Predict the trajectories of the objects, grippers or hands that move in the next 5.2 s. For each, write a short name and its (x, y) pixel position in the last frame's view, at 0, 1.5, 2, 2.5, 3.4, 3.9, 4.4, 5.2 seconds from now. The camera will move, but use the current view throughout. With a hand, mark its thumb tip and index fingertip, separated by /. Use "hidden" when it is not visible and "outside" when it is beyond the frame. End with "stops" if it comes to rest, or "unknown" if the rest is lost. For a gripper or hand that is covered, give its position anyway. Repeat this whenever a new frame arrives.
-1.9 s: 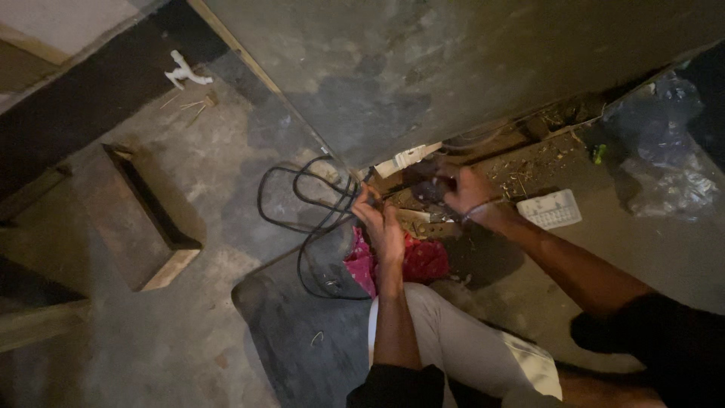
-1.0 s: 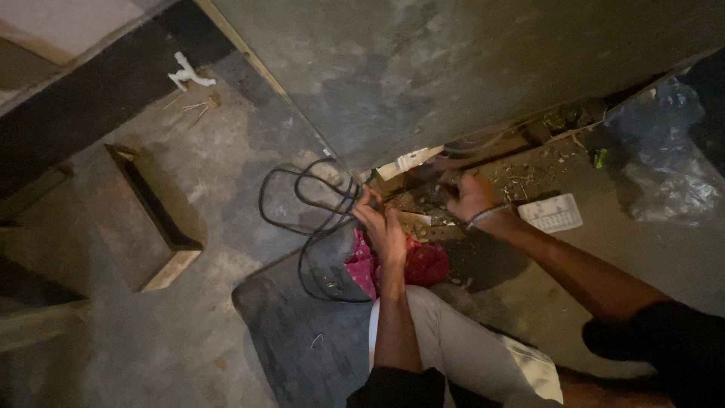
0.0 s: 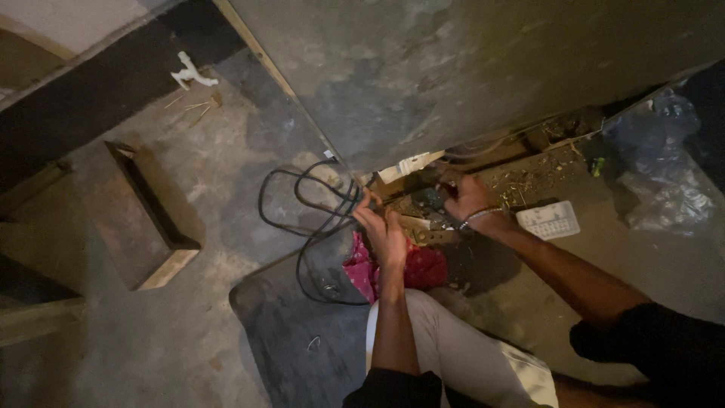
red-handled screwdriver: (442, 187) (435, 201) (437, 199) (433, 202) (440, 205) (426, 205) (416, 199) (413, 199)
right hand: (449, 200)/(447, 186) (435, 204)/(431, 194) (435, 206)/(434, 193) (436, 217)/(432, 198) (439, 222)/(445, 204) (430, 213)/(438, 209) (428, 227)/(430, 223) (427, 229)/(426, 224)

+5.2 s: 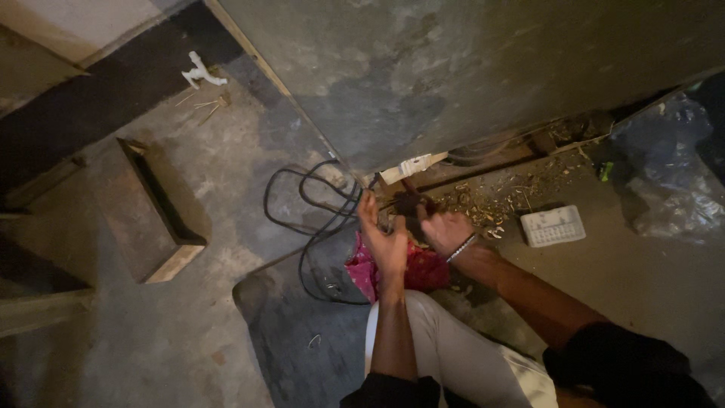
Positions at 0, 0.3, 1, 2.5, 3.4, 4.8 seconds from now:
red-handled screwdriver: (419, 202) (421, 203) (423, 202) (423, 201) (433, 209) (439, 203)
right hand: (433, 233)/(432, 227) (432, 231)/(427, 211) (437, 232)/(430, 210) (437, 231)/(434, 221) (430, 220)/(443, 217) (442, 211)/(451, 206)

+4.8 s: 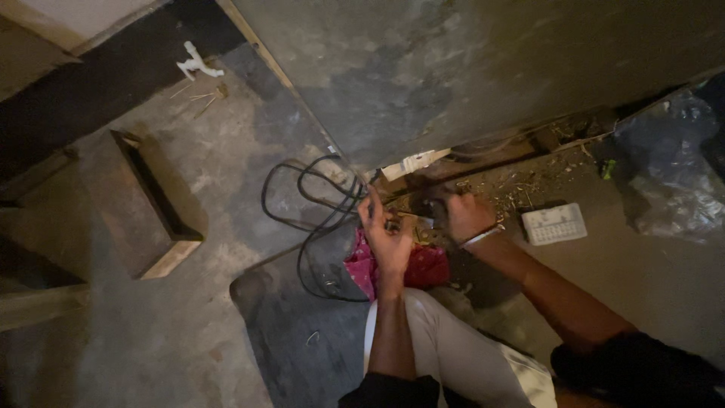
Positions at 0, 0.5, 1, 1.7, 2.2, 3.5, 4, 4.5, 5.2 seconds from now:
red-handled screwdriver: (439, 199) (461, 196) (438, 197) (434, 203) (439, 197) (442, 215) (451, 220) (455, 224) (445, 213)
left hand: (407, 219)/(370, 184) (413, 219)/(374, 184) (414, 221)/(372, 184) (415, 222)/(371, 184) (414, 222)/(370, 185) (404, 210)/(372, 181) (390, 203)/(373, 185) (392, 207)/(372, 183) (392, 214)/(361, 191)
right hand: (443, 207)/(452, 202) (453, 194)/(457, 186) (433, 200)/(444, 207) (434, 209)/(439, 203) (437, 200)/(449, 206) (448, 231)/(455, 214) (459, 240)/(458, 217) (466, 238)/(468, 223) (462, 238)/(456, 210)

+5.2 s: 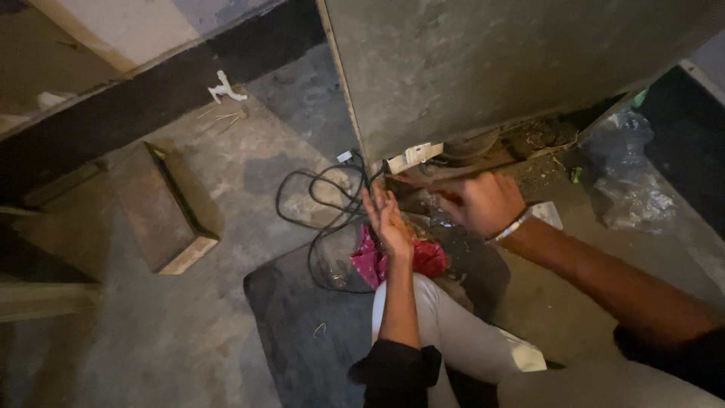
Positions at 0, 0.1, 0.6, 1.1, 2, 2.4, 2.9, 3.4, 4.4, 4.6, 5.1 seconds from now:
red-handled screwdriver: (433, 188) (428, 186) (413, 180) (401, 170) (406, 174) (404, 173) (386, 173) (392, 177) (404, 185) (409, 187) (424, 188)
left hand: (390, 204)/(363, 188) (383, 203)/(359, 188) (382, 203)/(367, 185) (383, 203)/(369, 184) (388, 203)/(370, 182) (391, 203)/(370, 183) (392, 202)/(371, 185) (391, 206)/(372, 186) (391, 205)/(370, 188) (395, 207)/(375, 185) (403, 204)/(377, 180)
right hand: (447, 207)/(441, 187) (434, 196)/(452, 191) (418, 185)/(413, 173) (407, 169)/(409, 156) (419, 184)/(422, 172) (413, 180)/(419, 168) (405, 182)/(407, 165) (393, 183)/(397, 180) (424, 194)/(423, 188) (424, 195)/(436, 194) (434, 194)/(428, 181)

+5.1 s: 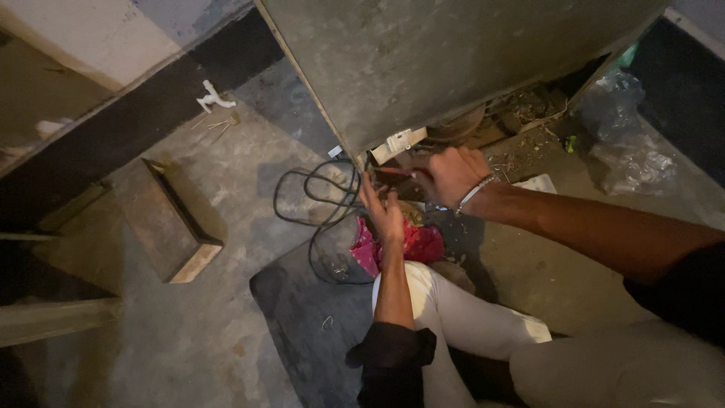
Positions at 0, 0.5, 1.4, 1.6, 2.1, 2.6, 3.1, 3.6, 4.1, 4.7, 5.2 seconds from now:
red-handled screwdriver: (408, 172) (415, 171) (414, 182) (413, 184) (412, 187) (413, 187) (412, 186) (409, 188) (407, 194) (401, 204) (398, 206)
left hand: (393, 191)/(364, 169) (392, 190)/(363, 171) (382, 188)/(358, 171) (384, 185)/(361, 172) (383, 186)/(369, 178) (386, 183)/(366, 175) (387, 188)/(369, 179) (386, 185)/(369, 176) (385, 185)/(385, 177) (395, 181)/(397, 189) (379, 190)/(387, 183)
right hand: (417, 177)/(411, 165) (424, 178)/(416, 166) (421, 190)/(418, 177) (419, 190)/(417, 177) (419, 195)/(419, 184) (420, 194)/(419, 182) (422, 197)/(423, 186) (417, 198)/(417, 187) (414, 205)/(413, 193) (407, 216)/(412, 209) (399, 216)/(406, 205)

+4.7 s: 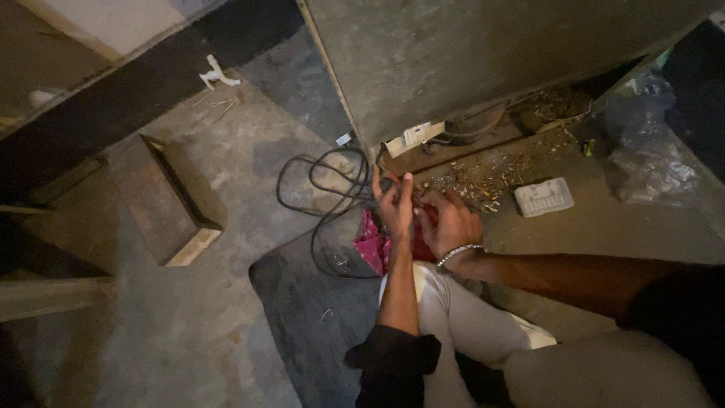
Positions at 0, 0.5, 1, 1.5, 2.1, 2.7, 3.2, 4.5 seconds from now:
red-handled screwdriver: (415, 202) (410, 203) (400, 191) (393, 192) (392, 191) (395, 191) (408, 188) (495, 192)
left hand: (407, 176)/(408, 184) (390, 185)/(398, 177) (402, 212)/(413, 198) (381, 225)/(382, 211) (381, 224)/(379, 215) (398, 220)/(390, 201) (401, 227)/(395, 217) (460, 214)/(463, 203)
right hand: (421, 216)/(426, 208) (413, 215)/(420, 203) (411, 220)/(408, 209) (381, 239)/(388, 231) (387, 225)/(388, 218) (389, 224)/(391, 218) (403, 230)/(405, 220) (503, 216)/(497, 189)

